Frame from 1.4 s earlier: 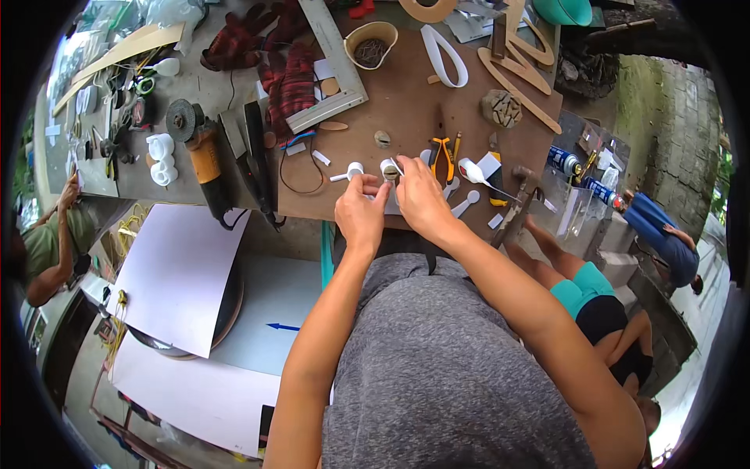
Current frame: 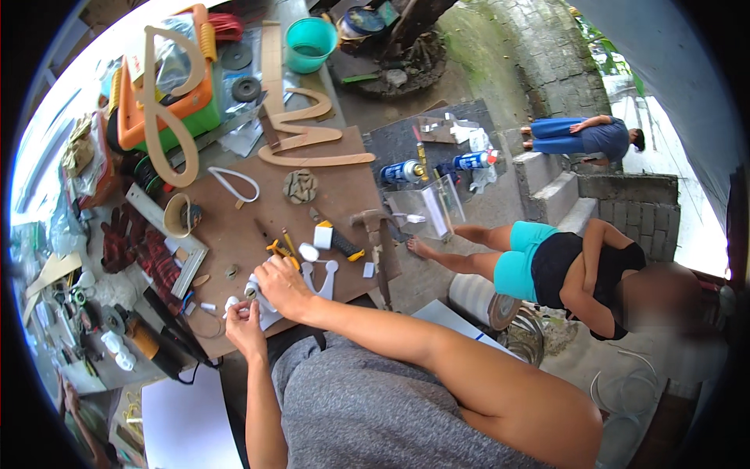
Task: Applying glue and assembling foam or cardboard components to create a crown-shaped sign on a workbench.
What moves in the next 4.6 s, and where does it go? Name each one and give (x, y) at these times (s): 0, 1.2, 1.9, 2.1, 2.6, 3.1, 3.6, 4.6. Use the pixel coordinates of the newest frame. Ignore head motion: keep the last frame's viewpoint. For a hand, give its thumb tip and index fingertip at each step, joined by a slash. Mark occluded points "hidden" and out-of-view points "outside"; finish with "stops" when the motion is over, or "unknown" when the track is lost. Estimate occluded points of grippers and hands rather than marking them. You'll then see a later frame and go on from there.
left hand: (253, 302)/(247, 305) (259, 287)/(251, 292) (266, 287)/(257, 292) (268, 287)/(259, 291) (269, 285)/(261, 290) (269, 286)/(261, 289) (271, 286)/(268, 290) (272, 292)/(270, 295)
right hand: (264, 283)/(262, 276) (265, 272)/(264, 271) (265, 276)/(258, 272) (264, 269)/(256, 270) (262, 269)/(254, 268) (270, 279)/(259, 268) (274, 278)/(259, 270) (279, 283)/(259, 274)

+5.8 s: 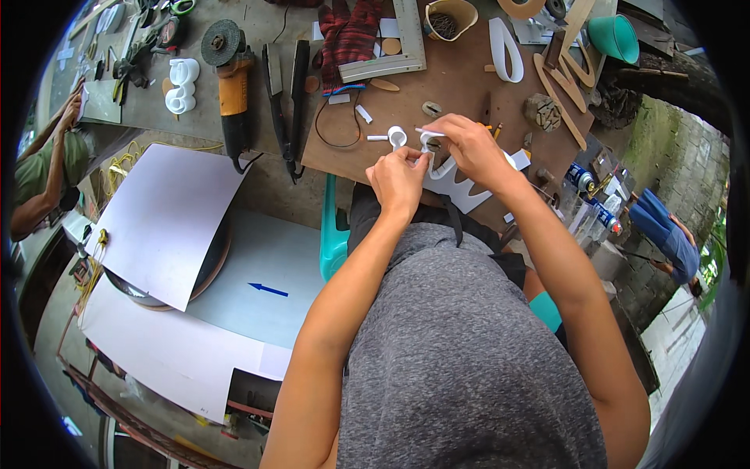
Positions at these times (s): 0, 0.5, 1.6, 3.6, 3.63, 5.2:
small white rectangular card: (430, 132) (435, 137) (419, 137) (454, 98) (454, 98) (466, 97)
curved white foam strip: (432, 174) (429, 169) (419, 165) (413, 153) (413, 154) (432, 170)
left hand: (426, 155)/(417, 158) (424, 153)/(413, 154) (408, 143)/(396, 144) (406, 155)/(394, 157) (406, 156)/(394, 157) (427, 151)/(417, 154)
right hand: (445, 138)/(431, 129) (437, 152)/(439, 131) (442, 142)/(437, 140) (427, 158)/(419, 135) (428, 159)/(420, 136) (470, 104)/(487, 75)

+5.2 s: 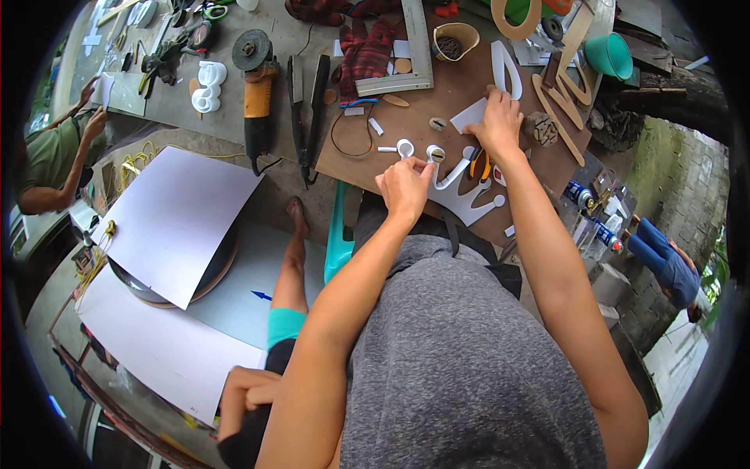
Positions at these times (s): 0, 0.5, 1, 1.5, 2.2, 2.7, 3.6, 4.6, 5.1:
small white rectangular card: (470, 116) (441, 147) (442, 150) (439, 147) (432, 149) (444, 154) hidden (434, 145) (432, 146)
right hand: (474, 123)/(490, 96) (451, 158)/(446, 149) (454, 157)/(445, 147) (449, 156)/(440, 146) (449, 151)/(436, 143) (443, 167)/(446, 146) (447, 161)/(438, 139) (449, 147)/(435, 140) (447, 147)/(437, 141)

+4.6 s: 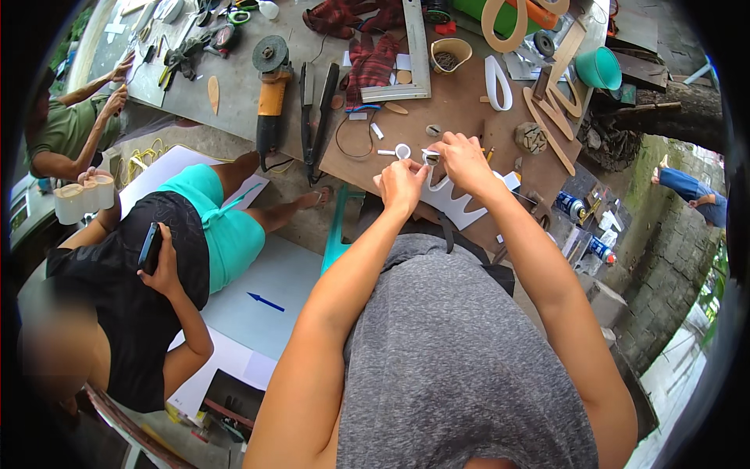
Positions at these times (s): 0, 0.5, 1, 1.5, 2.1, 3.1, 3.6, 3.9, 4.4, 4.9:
small white rectangular card: (430, 152) (428, 154) (432, 147) (433, 155) (433, 158) (449, 143) (457, 137) stops
right hand: (445, 155)/(432, 148) (443, 155)/(434, 149) (447, 154)/(437, 149) (450, 161)/(439, 155) (443, 163)/(437, 159) (455, 151)/(463, 131) (460, 172)/(465, 159) (454, 185)/(457, 175) (433, 170)/(435, 156) (433, 169)/(434, 156)

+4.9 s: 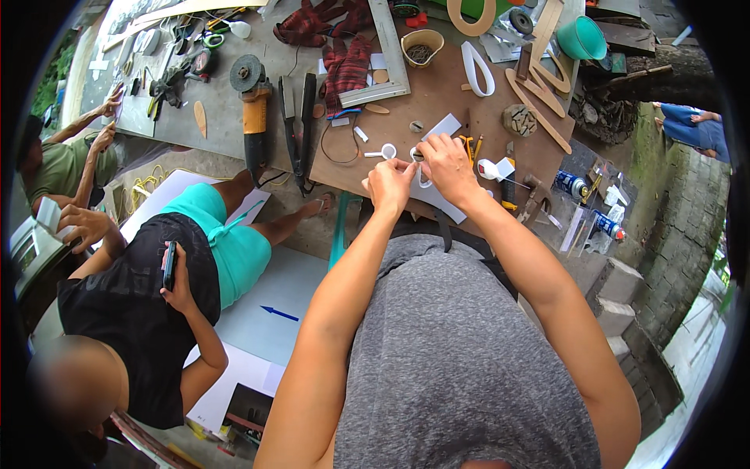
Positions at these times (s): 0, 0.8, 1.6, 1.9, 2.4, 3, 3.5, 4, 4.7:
small slotted metal cylinder: (418, 154) (441, 109) (434, 101) stops
right hand: (423, 165)/(422, 151) (444, 123)/(447, 109) (428, 157)/(432, 150) (431, 166)/(427, 153) (437, 158)/(430, 141) (429, 159)/(426, 137) (436, 152)/(431, 134) (494, 198)/(501, 192) (474, 174)/(483, 158)

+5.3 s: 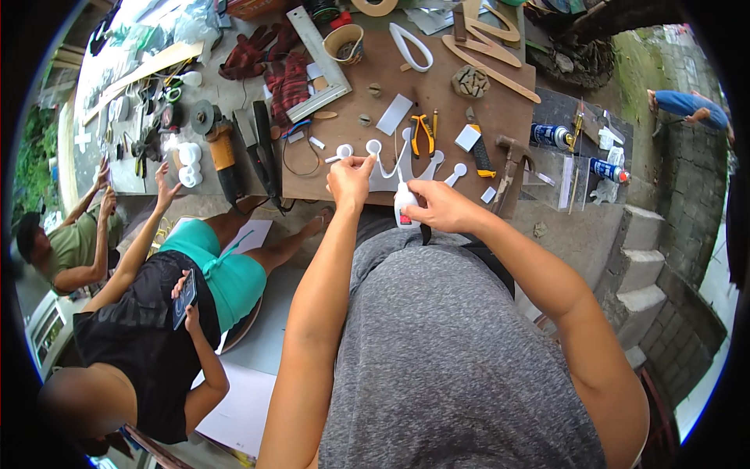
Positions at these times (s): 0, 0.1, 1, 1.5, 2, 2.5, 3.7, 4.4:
white glue bottle with thin nozzle: (404, 205) (399, 210) (397, 205) (393, 198) (392, 198) (390, 197) (442, 95) (445, 97)
right hand: (403, 211)/(409, 203) (398, 216)/(404, 208) (392, 201)/(392, 208) (390, 191)/(386, 199) (387, 192)/(385, 200) (384, 192)/(384, 199) (442, 103)/(449, 88) (384, 142)/(395, 138)

